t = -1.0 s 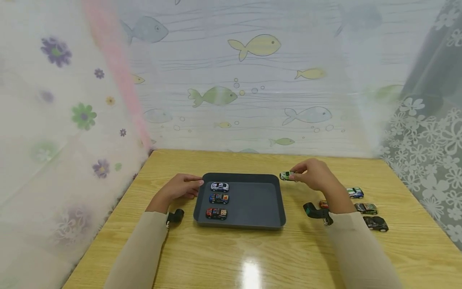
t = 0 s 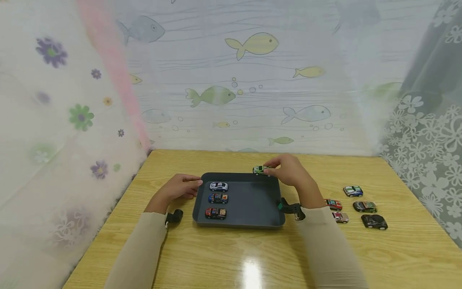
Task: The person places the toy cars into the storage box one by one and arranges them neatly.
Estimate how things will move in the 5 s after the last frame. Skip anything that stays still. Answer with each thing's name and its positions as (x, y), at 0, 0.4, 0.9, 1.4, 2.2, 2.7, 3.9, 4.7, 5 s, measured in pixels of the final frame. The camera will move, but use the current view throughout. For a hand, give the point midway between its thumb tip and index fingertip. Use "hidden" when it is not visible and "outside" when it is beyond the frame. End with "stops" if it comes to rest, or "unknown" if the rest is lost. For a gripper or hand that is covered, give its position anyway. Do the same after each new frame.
green toy car: (261, 170) (250, 175) (244, 183) (243, 186) stops
right hand: (261, 169) (250, 173) (244, 181) (241, 184) (243, 185) (243, 185) (261, 177) (318, 192) (326, 199)

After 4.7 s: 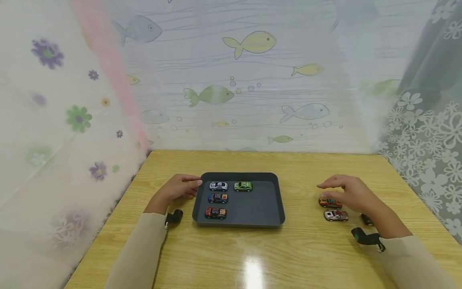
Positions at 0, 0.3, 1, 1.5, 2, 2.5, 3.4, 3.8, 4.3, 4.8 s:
red and orange toy car: (330, 203) (330, 203) (329, 203) (321, 202) (310, 201) (300, 199) (290, 189) (284, 183) (273, 181) (261, 180)
right hand: (317, 191) (326, 197) (328, 202) (320, 201) (308, 200) (299, 199) (290, 190) (285, 185) (273, 182) (261, 181)

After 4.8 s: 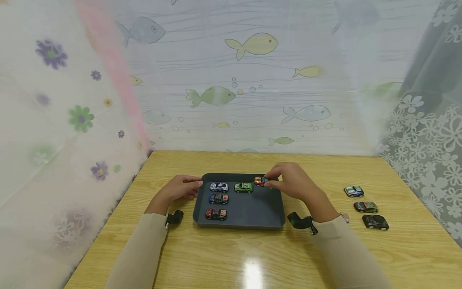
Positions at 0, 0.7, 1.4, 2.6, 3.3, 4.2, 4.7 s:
red and orange toy car: (262, 181) (247, 187) (244, 196) stops
right hand: (262, 183) (247, 187) (242, 194) (242, 200) (241, 200) (261, 190) (287, 190)

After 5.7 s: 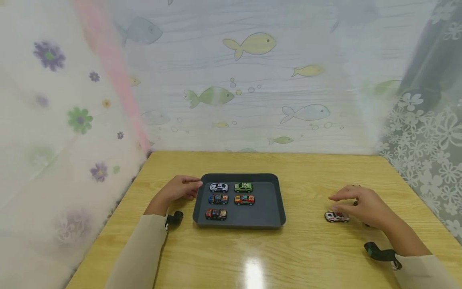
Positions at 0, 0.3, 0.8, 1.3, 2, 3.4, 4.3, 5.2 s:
white and red toy car: (336, 217) (336, 217) (335, 216) (334, 216) (330, 216) (302, 214) (300, 201) (269, 188)
right hand: (329, 203) (330, 208) (332, 212) (332, 215) (326, 215) (298, 214) (297, 202) (266, 189)

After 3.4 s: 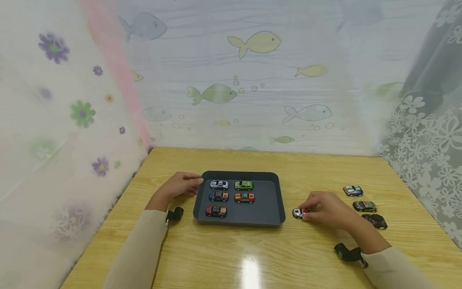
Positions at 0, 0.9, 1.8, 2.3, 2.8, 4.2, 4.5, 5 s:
white and red toy car: (302, 213) (300, 200) (270, 186) (254, 191) (248, 197) (243, 211) stops
right hand: (298, 213) (297, 201) (267, 187) (253, 191) (248, 196) (242, 208) stops

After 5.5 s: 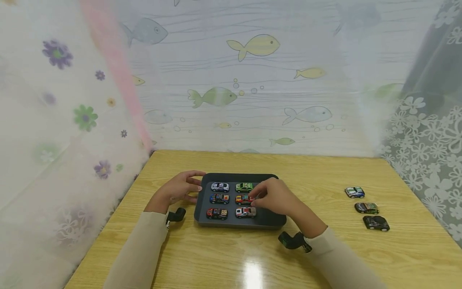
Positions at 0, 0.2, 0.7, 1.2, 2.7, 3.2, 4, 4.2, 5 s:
white, blue and green toy car: (354, 192) (354, 192) (354, 192) (354, 192) (351, 192) (343, 191) (321, 181) (312, 179) (278, 176)
right hand: (249, 200) (260, 192) (294, 179) (324, 171) (351, 188) (344, 186) (319, 177) (309, 174) (277, 172)

